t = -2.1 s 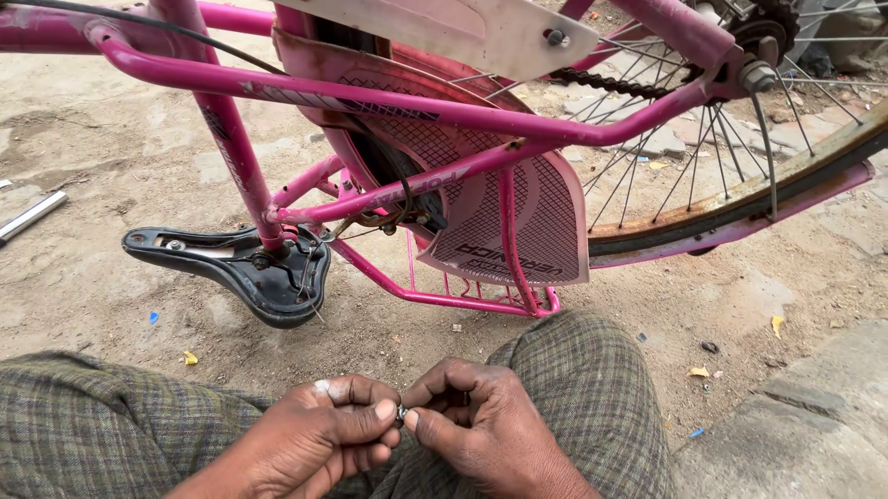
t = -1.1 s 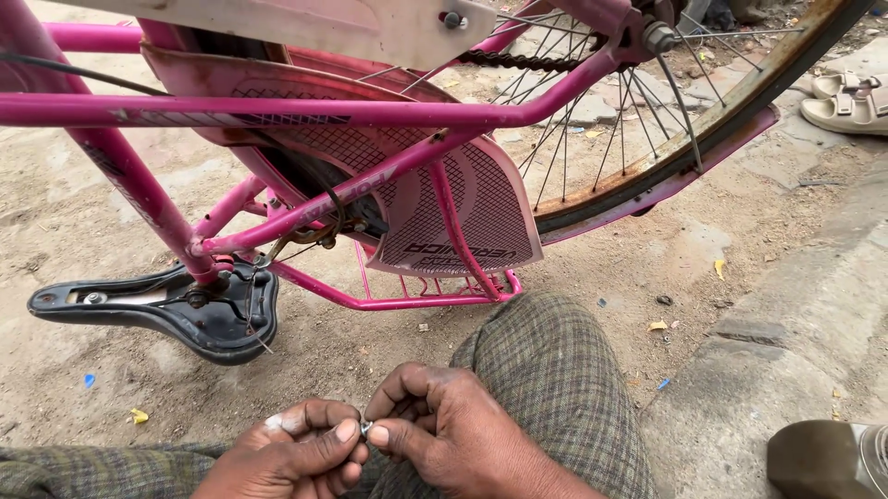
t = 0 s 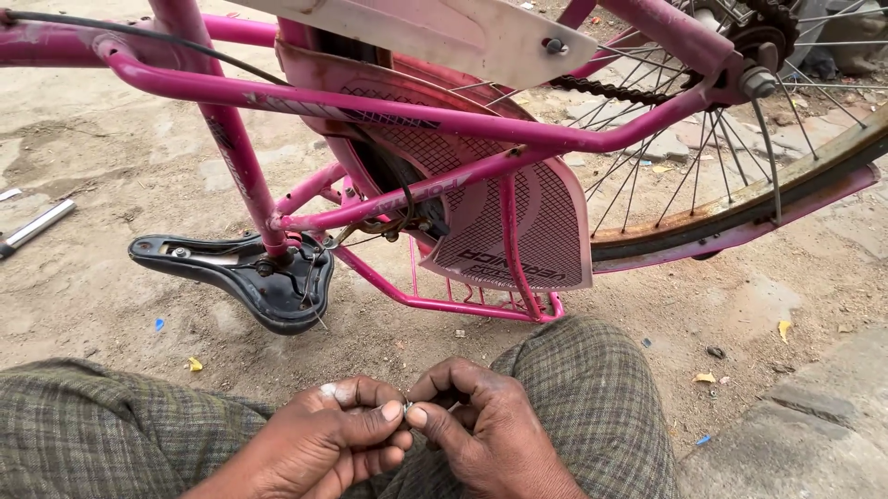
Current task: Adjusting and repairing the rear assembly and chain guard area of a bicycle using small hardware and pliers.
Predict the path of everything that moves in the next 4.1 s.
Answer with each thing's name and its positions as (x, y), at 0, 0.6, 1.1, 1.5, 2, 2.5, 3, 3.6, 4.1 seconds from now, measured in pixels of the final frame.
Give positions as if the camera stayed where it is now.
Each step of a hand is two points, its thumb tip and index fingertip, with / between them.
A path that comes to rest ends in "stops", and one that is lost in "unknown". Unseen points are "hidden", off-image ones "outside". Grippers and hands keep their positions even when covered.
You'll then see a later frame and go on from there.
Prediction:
small silver bolt with nut: (407, 406) (432, 416) (449, 420) (438, 419) (441, 416) (443, 412) (428, 413) hidden hidden
left hand: (395, 398)/(393, 407) (415, 413)/(431, 403) (433, 413)/(446, 408) (425, 414)/(439, 412) (456, 434)/(466, 427) (426, 406)/(438, 404) (417, 403)/(417, 406) (423, 403)/(427, 404) (420, 399)/(418, 404)
right hand: (413, 414)/(416, 397) (624, 370)/(705, 262) (740, 349)/(825, 278) (776, 321)/(871, 272) (487, 455)/(493, 434) (458, 414)/(459, 407) (440, 413)/(445, 405) (441, 399)/(453, 404) (435, 402)/(445, 403)

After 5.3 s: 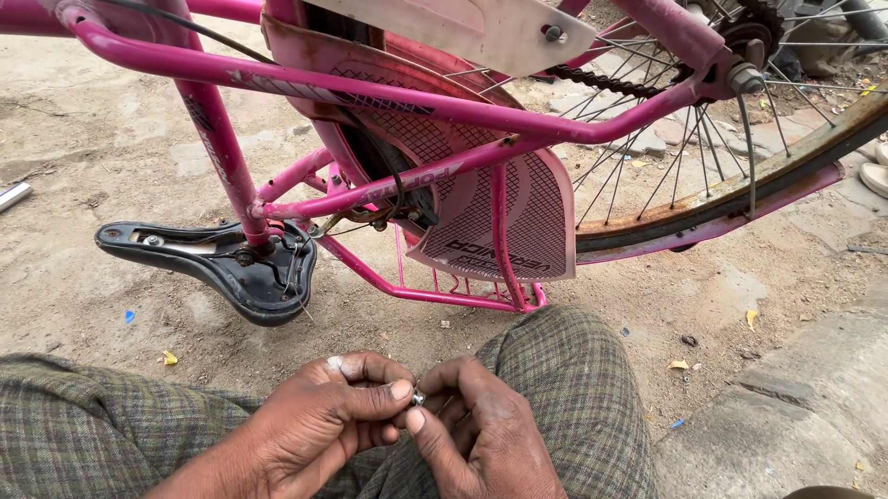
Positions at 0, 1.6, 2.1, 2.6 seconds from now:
left hand: (404, 382)/(405, 387) (359, 450)/(351, 454) (359, 456)/(347, 459) (377, 435)/(365, 433)

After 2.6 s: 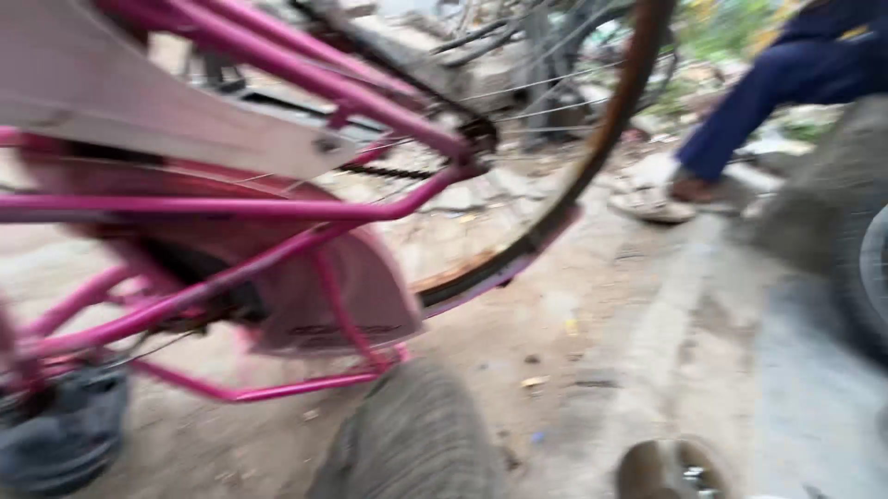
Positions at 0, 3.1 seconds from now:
left hand: (280, 479)/(268, 481) outside/(58, 189)
right hand: (781, 93)/(796, 84) (499, 279)/(497, 232)

